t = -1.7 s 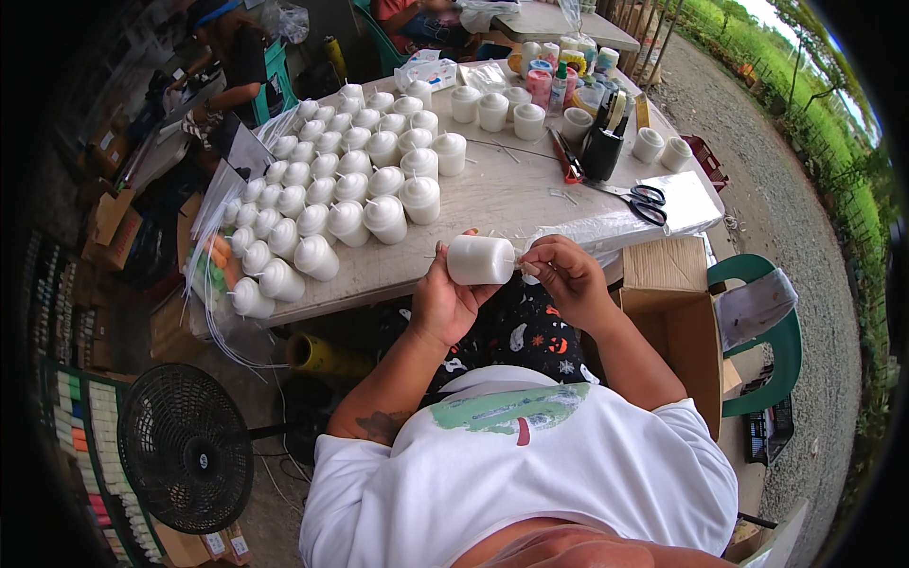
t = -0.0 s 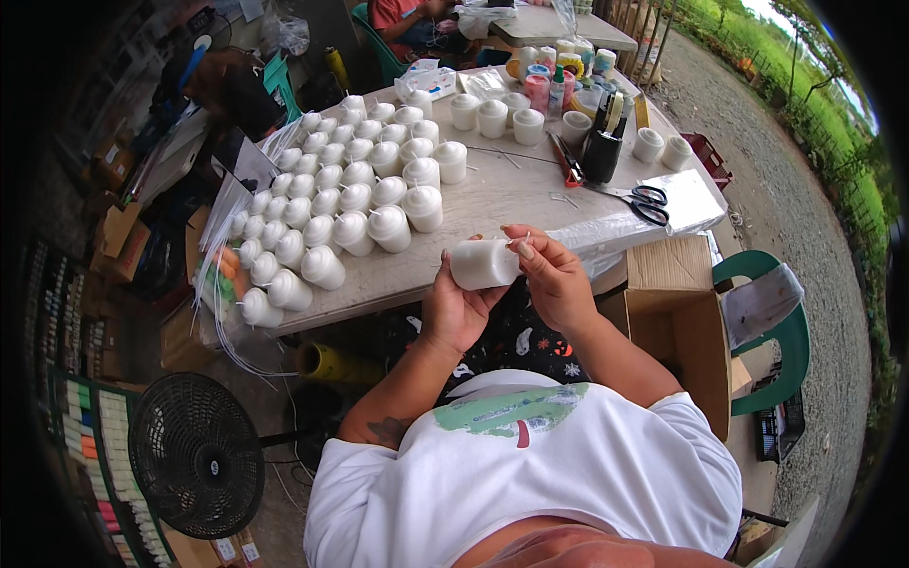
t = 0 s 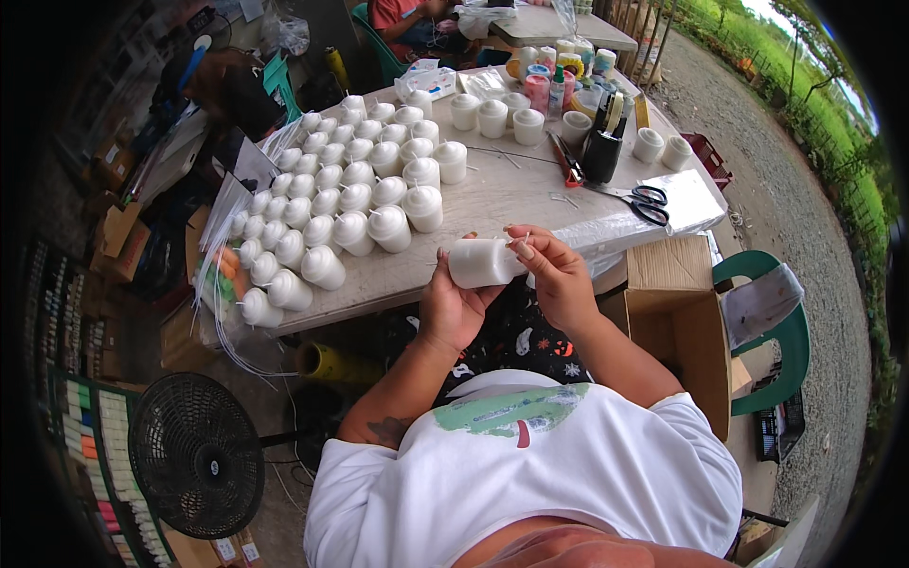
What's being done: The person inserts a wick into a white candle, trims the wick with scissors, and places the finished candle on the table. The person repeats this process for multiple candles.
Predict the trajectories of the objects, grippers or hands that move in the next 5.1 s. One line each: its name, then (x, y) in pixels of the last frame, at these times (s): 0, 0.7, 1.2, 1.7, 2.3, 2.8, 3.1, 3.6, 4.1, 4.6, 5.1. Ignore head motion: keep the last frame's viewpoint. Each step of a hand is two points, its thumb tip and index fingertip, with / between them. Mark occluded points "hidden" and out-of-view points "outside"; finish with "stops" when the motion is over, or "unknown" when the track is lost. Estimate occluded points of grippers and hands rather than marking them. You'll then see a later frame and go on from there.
white candle: (481, 263) (502, 216) (506, 215) hidden hidden hidden (500, 208) (513, 150) stops
long white wick: hidden (526, 229) (529, 227) hidden hidden (524, 216) (525, 222) (563, 234) (553, 246) (546, 260) (539, 272)
left hand: (439, 249)/(472, 235) (474, 185)/(488, 196) (501, 214)/(467, 178) (537, 222)/(534, 217) (529, 219)/(526, 219) (522, 216)/(518, 216) (512, 231)/(514, 200) (555, 254)/(561, 226) (548, 241)/(549, 235) (537, 260)/(534, 258) (534, 276)/(537, 280)
right hand: (521, 253)/(512, 247) (528, 235)/(529, 230) (532, 233)/(534, 226) (534, 234)/(535, 225) (531, 233)/(536, 223) (524, 227)/(527, 220) (535, 228)/(539, 224) (561, 248)/(564, 238) (553, 262)/(554, 251) (552, 272)/(550, 263) (548, 287)/(546, 278)

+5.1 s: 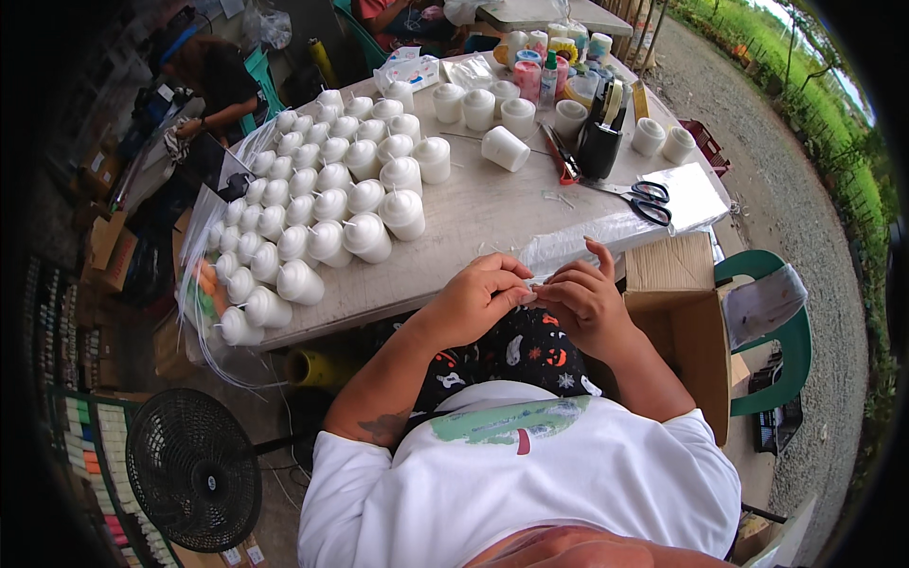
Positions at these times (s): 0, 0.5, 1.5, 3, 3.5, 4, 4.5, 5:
long white wick: (531, 288) (523, 303) (524, 273) (503, 281) (494, 282) (493, 283) (497, 274) (500, 286)
left hand: (525, 294)/(529, 296) (521, 319)/(519, 312) (510, 278)/(514, 270) (500, 280)/(490, 264) (508, 290)/(498, 249) (501, 284)/(490, 257) (477, 270)/(469, 270) (491, 283)/(485, 280)
right hand: (540, 304)/(539, 296) (537, 317)/(529, 309) (535, 278)/(534, 270) (518, 291)/(503, 291) (522, 301)/(509, 298) (516, 300)/(515, 300) (521, 297)/(519, 273) (515, 296)/(514, 286)

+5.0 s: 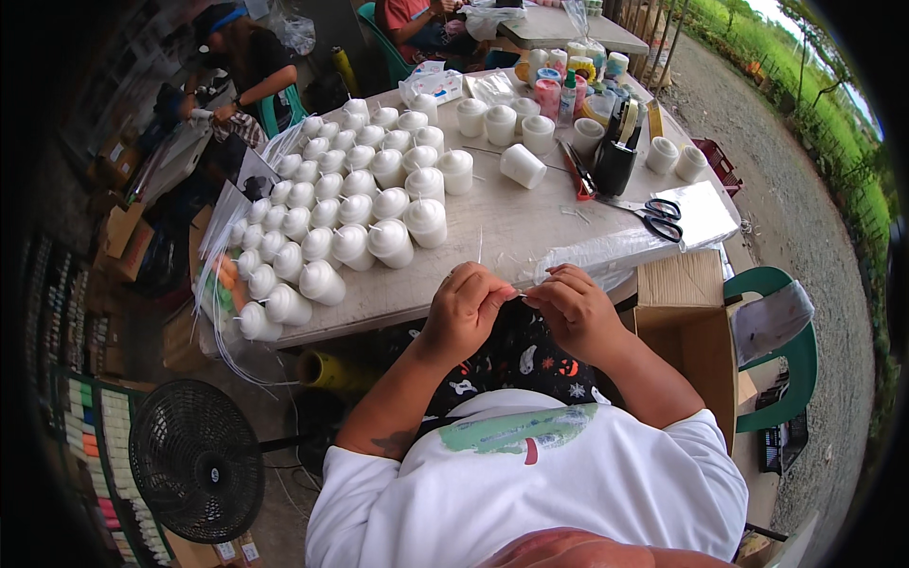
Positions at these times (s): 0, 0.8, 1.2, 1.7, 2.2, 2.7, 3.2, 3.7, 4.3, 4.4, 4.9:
white candle: (523, 166) (523, 166) (528, 168) (527, 226) (507, 259) (507, 272) (522, 282) (512, 271) (510, 268) (511, 267) (518, 271)
long white wick: (518, 294) (566, 270) (612, 250) (609, 246) (567, 272) (572, 259) (585, 254) (565, 279) (560, 292) stops
left hand: (510, 291)/(504, 288) (520, 256)/(518, 243) (510, 186)/(542, 156) (527, 248)/(530, 201) (513, 281)/(505, 228) (517, 294)/(507, 244) (527, 305)/(525, 256) (527, 294)/(513, 242) (517, 287)/(508, 237) (516, 288)/(510, 238) (520, 292)/(518, 247)
right hand: (532, 304)/(531, 295) (608, 294)/(607, 287) (636, 271)/(632, 267) (656, 272)/(651, 271) (620, 299)/(618, 296) (625, 286)/(618, 276) (632, 280)/(628, 270) (615, 305)/(619, 302) (606, 316)/(615, 314) (602, 318)/(613, 315) (586, 316)/(595, 314)

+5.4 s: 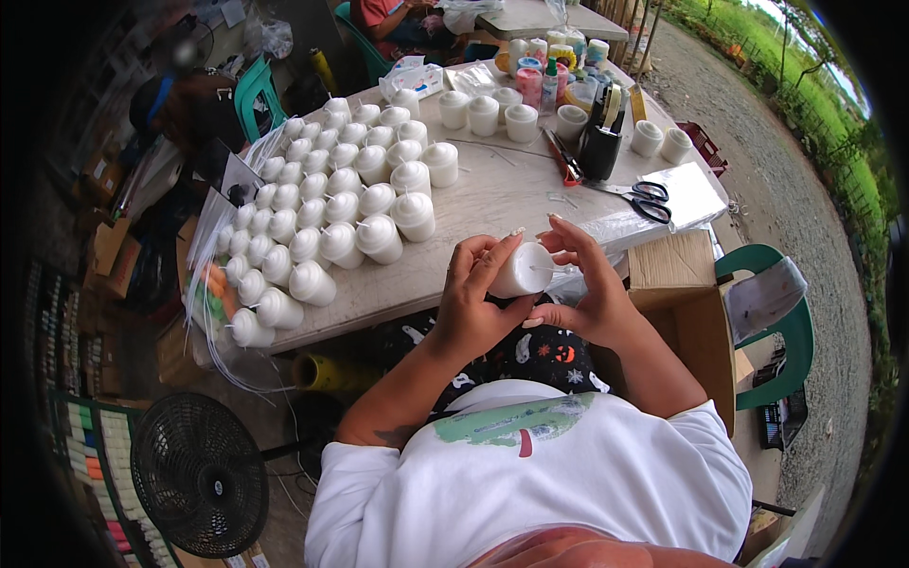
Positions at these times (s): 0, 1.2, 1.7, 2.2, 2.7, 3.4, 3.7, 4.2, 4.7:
white candle: (521, 270) (513, 310) (502, 306) (494, 295) (476, 289) (476, 297) stops
long white wick: (535, 267) (518, 309) (518, 309) (508, 305) (493, 301) (490, 306) (491, 309) (494, 303) (496, 302)
short white wick piece: hidden hidden hidden hidden hidden (523, 263) (524, 277) (520, 287) (523, 269)
left hand: (532, 299)/(524, 239) (520, 340)/(496, 259) (514, 322)/(507, 268) (500, 308)/(498, 260) (479, 300)/(474, 256) (484, 308)/(472, 264) stops
right hand: (531, 303)/(548, 234) (514, 342)/(523, 272) (525, 312)/(525, 305) (553, 236)/(546, 226) (555, 193)/(554, 189) (542, 277)/(524, 258) (544, 283)/(525, 260) (551, 283)/(537, 282) (541, 291)/(526, 273)

